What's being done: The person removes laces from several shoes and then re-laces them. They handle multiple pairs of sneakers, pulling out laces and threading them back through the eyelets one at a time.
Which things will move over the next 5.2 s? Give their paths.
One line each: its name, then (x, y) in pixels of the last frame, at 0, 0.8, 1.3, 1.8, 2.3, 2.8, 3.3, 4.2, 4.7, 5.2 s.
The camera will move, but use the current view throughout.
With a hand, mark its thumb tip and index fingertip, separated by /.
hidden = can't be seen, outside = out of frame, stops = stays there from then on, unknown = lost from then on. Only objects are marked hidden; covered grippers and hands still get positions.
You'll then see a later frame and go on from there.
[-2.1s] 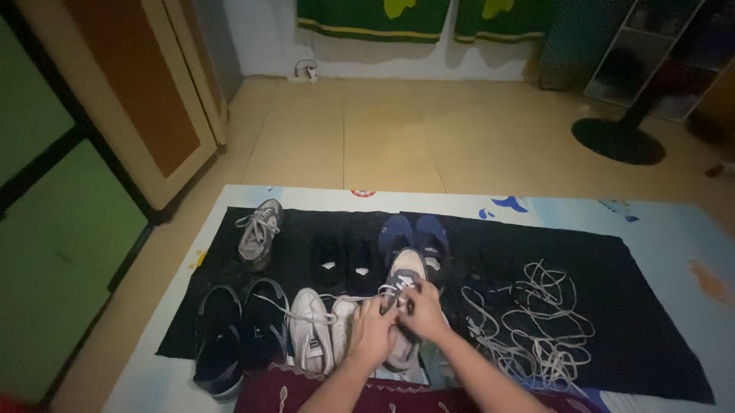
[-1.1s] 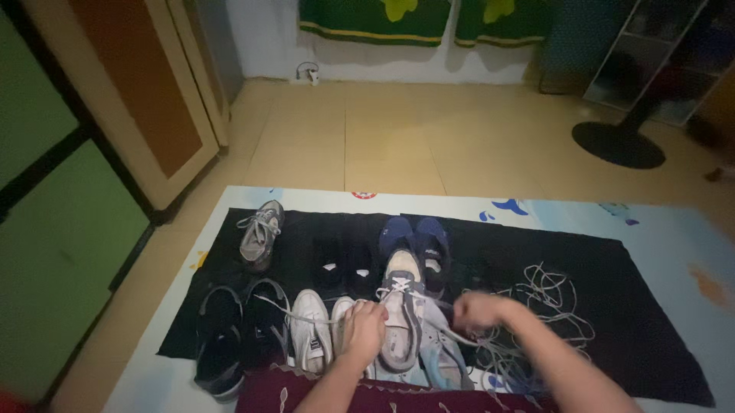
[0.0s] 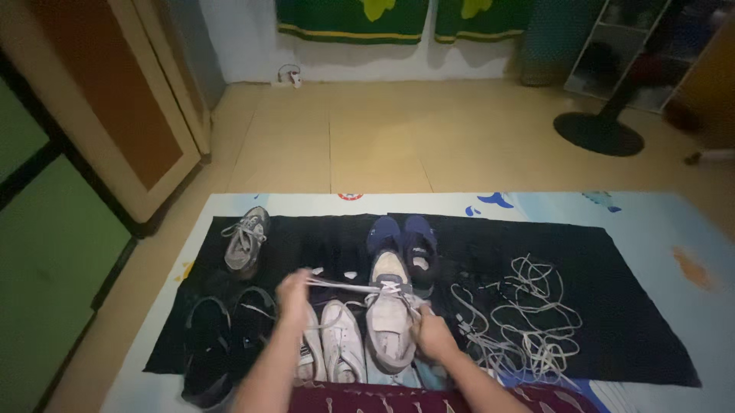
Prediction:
grey and cream sneaker: (389, 312) (390, 315) (389, 316) (383, 316) (379, 317) (380, 314) (376, 312) (368, 318) (378, 316) (387, 312)
white shoelace: (350, 288) (339, 305) (383, 288) (423, 256) (449, 259) (387, 295) (379, 290) (307, 281) (299, 279) (290, 286)
left hand: (306, 270)/(309, 275) (301, 289)/(298, 277) (385, 323)/(374, 304) (364, 321)/(361, 306) (362, 319)/(359, 308) (364, 320)/(370, 292) (356, 315)/(368, 297) (237, 237)/(244, 248) (210, 244)/(218, 258) (192, 255)/(201, 258)
right hand: (416, 323)/(420, 310) (404, 322)/(393, 293) (395, 283)/(395, 289) (475, 201)/(458, 208) (596, 173)/(572, 191) (399, 313)/(414, 295) (406, 315)/(405, 308) (401, 321)/(401, 309) (408, 324)/(412, 314) (414, 321)/(416, 313)

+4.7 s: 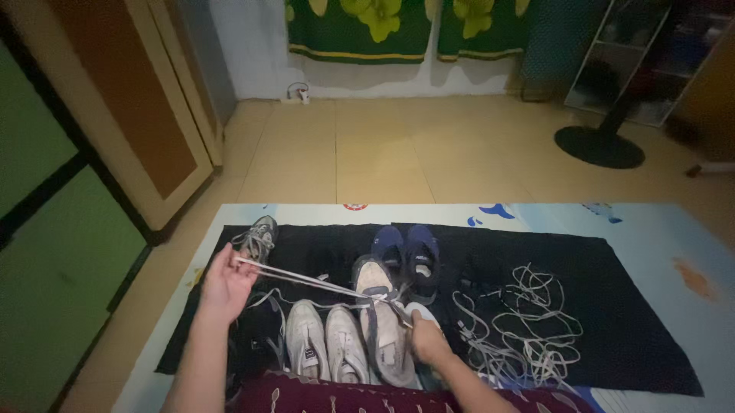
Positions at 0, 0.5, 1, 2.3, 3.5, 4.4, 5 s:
grey and cream sneaker: (382, 321) (392, 317) (402, 315) (388, 315) (392, 315) (387, 318) (378, 302)
white shoelace: (308, 281) (299, 289) (363, 298) (388, 292) (522, 256) (465, 250) (457, 262)
left hand: (227, 246)/(233, 259) (208, 258)/(216, 261) (359, 318)/(363, 299) (379, 339)/(373, 322) (382, 346)/(368, 320) (380, 351)/(359, 335) (359, 319)/(349, 306)
right hand: (413, 329)/(416, 319) (418, 327)/(419, 319) (420, 322)/(411, 287) (399, 305)/(411, 290) (512, 227)/(508, 233) (475, 220)/(485, 209) (388, 321)/(402, 321)

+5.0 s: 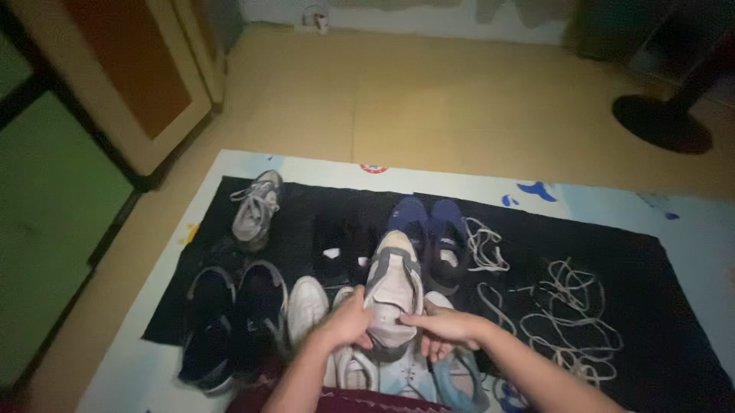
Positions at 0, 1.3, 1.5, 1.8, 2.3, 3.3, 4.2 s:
grey and cream sneaker: (394, 293) (288, 237) stops
grey and cream sneaker: (256, 210) (255, 211) (252, 211) (332, 228) (415, 295) (421, 303) (414, 310)
light grey shoelace: (256, 200) (250, 200) (273, 204) (324, 214) (414, 288) (416, 314) (467, 311)
left hand: (371, 311)/(359, 291) (252, 241)/(246, 222) (248, 212)/(245, 197) (313, 250)/(318, 241) (401, 375)/(415, 363) (393, 356)/(393, 332) (390, 357)/(390, 333)
right hand: (405, 319)/(419, 315) (333, 300)/(328, 296) (362, 310)/(356, 307) (392, 284)/(381, 281) (408, 334)/(416, 307) (438, 329)/(442, 316) (530, 263)/(558, 240)

